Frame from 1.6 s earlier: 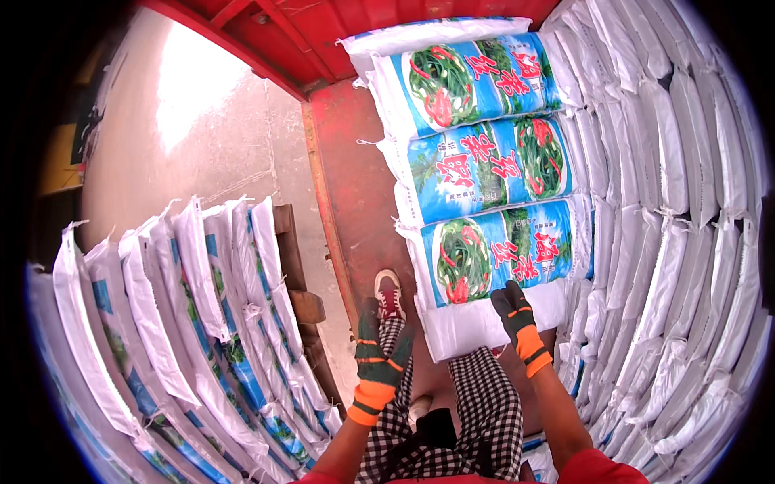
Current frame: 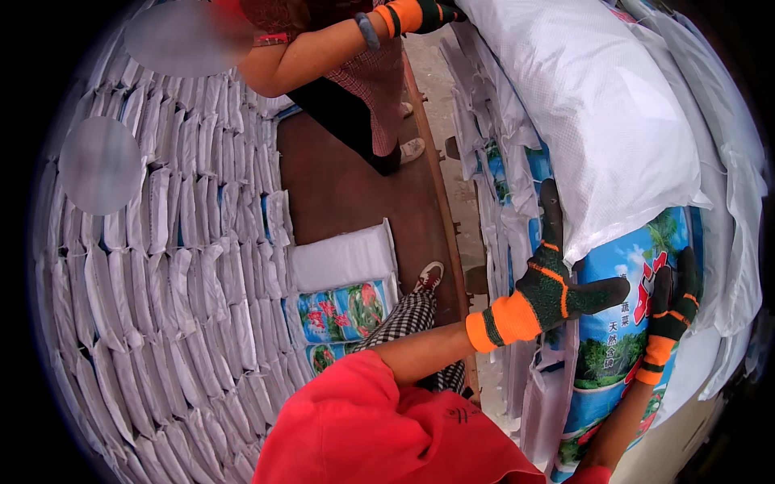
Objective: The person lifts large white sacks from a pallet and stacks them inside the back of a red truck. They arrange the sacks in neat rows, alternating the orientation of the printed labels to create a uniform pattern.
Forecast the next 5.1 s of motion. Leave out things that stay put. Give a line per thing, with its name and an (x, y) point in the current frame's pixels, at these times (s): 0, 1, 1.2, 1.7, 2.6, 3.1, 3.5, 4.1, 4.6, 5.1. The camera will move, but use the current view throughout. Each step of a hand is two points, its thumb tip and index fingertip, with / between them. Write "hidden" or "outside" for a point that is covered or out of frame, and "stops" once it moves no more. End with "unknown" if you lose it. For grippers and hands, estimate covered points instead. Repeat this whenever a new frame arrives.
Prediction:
blue printed seaweed sack: (624, 321) (604, 311) (518, 314) (383, 244) (353, 257) (353, 259) (355, 256) (353, 251) (341, 248) (341, 248)
left hand: (613, 294)/(555, 190) (559, 389)/(562, 372) (513, 395)/(524, 384) (379, 292)/(389, 279) (402, 329)/(393, 335) (394, 333)/(377, 336) (343, 250)/(333, 240) (370, 253)/(356, 243) (371, 344)/(374, 329) (483, 315)/(482, 283)
right hand: (667, 271)/(688, 251) (657, 354)/(666, 324) (587, 328)/(602, 276) (369, 224)/(368, 189) (332, 239)/(338, 216) (340, 249)/(339, 229) (387, 283)/(374, 258) (388, 280)/(376, 260) (415, 329)/(424, 310) (545, 398)/(578, 380)

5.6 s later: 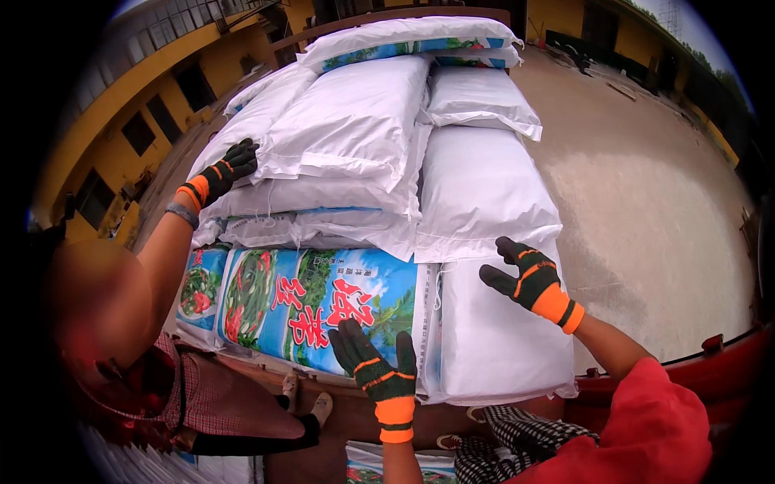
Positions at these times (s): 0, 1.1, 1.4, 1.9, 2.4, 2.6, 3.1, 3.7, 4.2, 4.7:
white woven sack: (351, 121) (430, 329) (445, 327) (429, 336) (415, 474) outside outside stops
white woven sack: (406, 39) (406, 39) (406, 39) (406, 39) (406, 39) (406, 39) (406, 39) (406, 39) (406, 39) (475, 122)
left hand: (399, 344)/(355, 330) (454, 455)/(418, 443) (441, 457)/(412, 447) (444, 483)/(434, 455) outside outside (509, 481)/outside (489, 480)/outside (455, 452)/(419, 447) (507, 377)/(456, 356)
right hand: (483, 277)/(499, 248) (482, 483)/outside (528, 176)/(533, 145) (537, 173)/(523, 173) (403, 378)/(398, 367) (429, 454)/(427, 442) (488, 449)/(487, 442) outside/(460, 479) (481, 408)/(482, 355) (475, 206)/(498, 223)

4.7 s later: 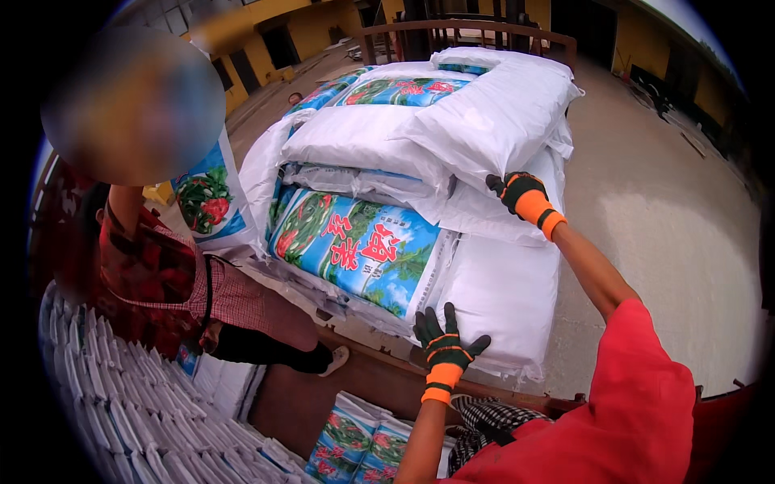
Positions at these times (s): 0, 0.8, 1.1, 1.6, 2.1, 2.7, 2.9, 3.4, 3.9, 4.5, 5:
white woven sack: (496, 119) (422, 379) (409, 418) outside outside outside outside outside stops
white woven sack: (503, 300) (503, 300) (503, 300) (503, 300) (503, 300) (503, 300) (503, 300) (503, 300) (482, 298) (493, 340) (425, 472)
left hand: (486, 341)/(447, 303) (388, 419)/(399, 397) (399, 444)/(409, 428) outside outside outside outside outside (421, 362)/(392, 350) (427, 411)/(420, 403) outside
right hand: (487, 181)/(506, 201) (418, 338)/(418, 328) (387, 389)/(389, 377) outside (487, 440)/(481, 437) (469, 410)/(464, 403) (471, 428)/(464, 420) (445, 372)/(423, 357) (507, 322)/(521, 283) (551, 339)/(535, 347) (489, 426)/(473, 434)

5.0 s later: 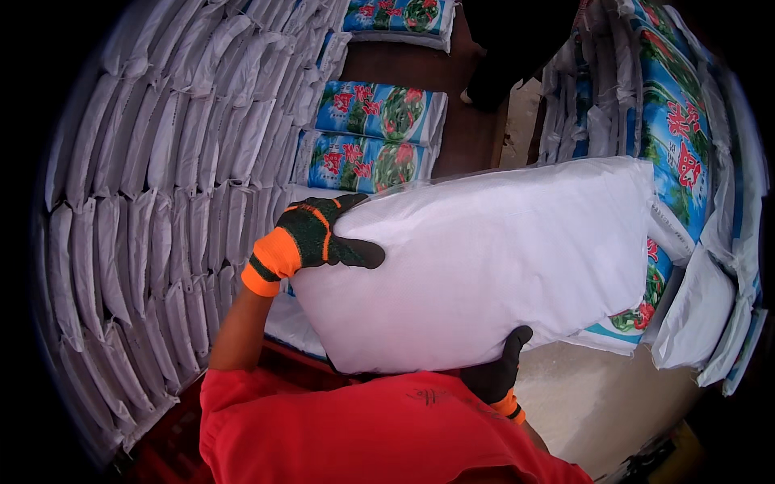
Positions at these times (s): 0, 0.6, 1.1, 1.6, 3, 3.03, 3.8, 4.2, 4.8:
white woven sack: (472, 266) (329, 244) (331, 278) (350, 294) stops
white woven sack: hidden hidden hidden hidden (693, 203) (681, 198) (498, 110) (343, 117) (366, 126)
left hand: (375, 262)/(367, 202) (391, 325)/(386, 319) (389, 304)/(362, 316) (349, 257)/(336, 253) (594, 158)/(599, 148) (578, 159)/(580, 157) (434, 190)/(417, 146) (351, 124)/(350, 89) (380, 170)/(361, 154)
right hand: (530, 331)/(504, 302) (354, 236)/(356, 216) (386, 284)/(393, 259) (398, 244)/(415, 226) (571, 257)/(553, 242) (551, 265)/(526, 255) (556, 244)/(549, 226) (397, 193)/(387, 195) (455, 158)/(469, 157)

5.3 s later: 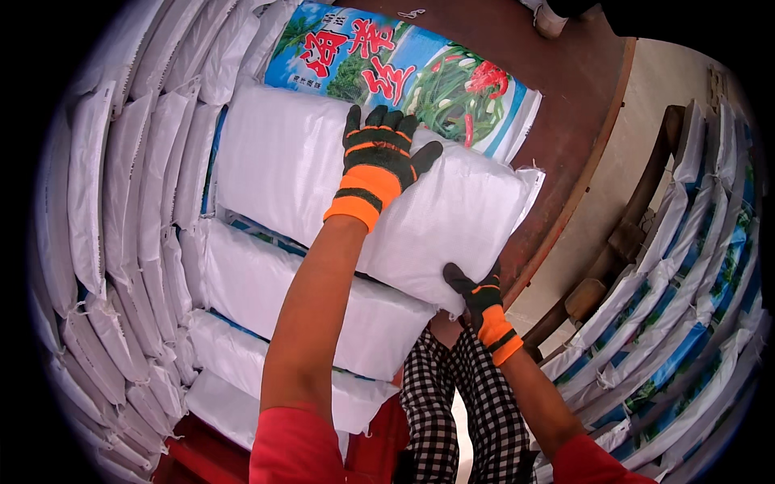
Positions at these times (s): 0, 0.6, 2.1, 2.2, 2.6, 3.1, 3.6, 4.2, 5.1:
white woven sack: (369, 194) (371, 240) stops
blue printed seaweed sack: hidden hidden (723, 405) (718, 398) (644, 206) (575, 195) (473, 6) stops
left hand: (426, 156)/(403, 122) (443, 259)/(430, 205) outside/(655, 462) outside/(641, 459) (622, 311)/(609, 263) (587, 266)/(566, 223) (519, 85)/(509, 98) (450, 466)/(448, 455) outside
right hand: (449, 268)/(476, 247) (512, 372)/(548, 335) unknown

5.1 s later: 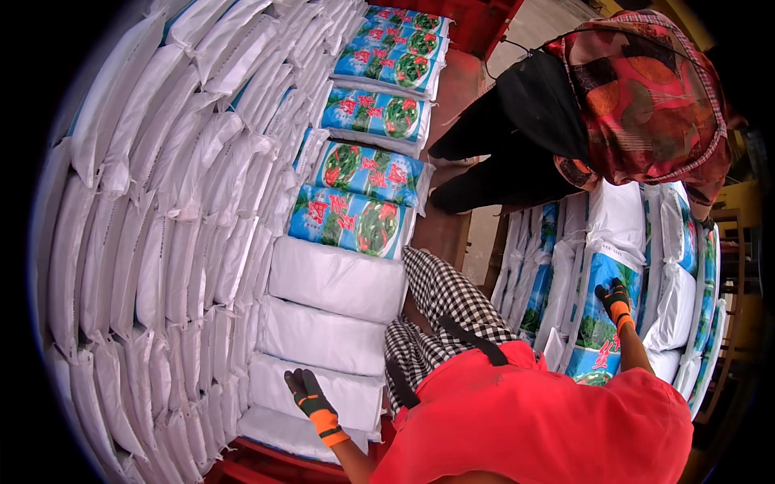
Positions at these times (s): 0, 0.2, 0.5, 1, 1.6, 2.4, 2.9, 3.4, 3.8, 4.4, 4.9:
white woven sack: (672, 305) (672, 305) (672, 305) (672, 305) (672, 305) (677, 317) (606, 296) (546, 279) (490, 279) (381, 185) (374, 168)
left hand: (306, 374)/(287, 371) (233, 345)/(201, 347) (121, 290)/(86, 299) (135, 297)/(88, 283) (399, 234)/(382, 201) (649, 355)/(638, 353) (524, 353)/(523, 337) (467, 316)/(459, 315) (387, 307)/(389, 308) (303, 196)/(303, 196) (364, 247)/(337, 225)
right hand: (598, 290)/(616, 280) (599, 290)/(614, 289) (608, 312)/(626, 312) (597, 337)/(615, 342) (596, 336)/(613, 344) (608, 381)/(629, 402) (665, 367)/(676, 364) (644, 305)/(630, 304) (595, 304)/(592, 301) (464, 209)/(460, 217) (420, 188)/(432, 187)

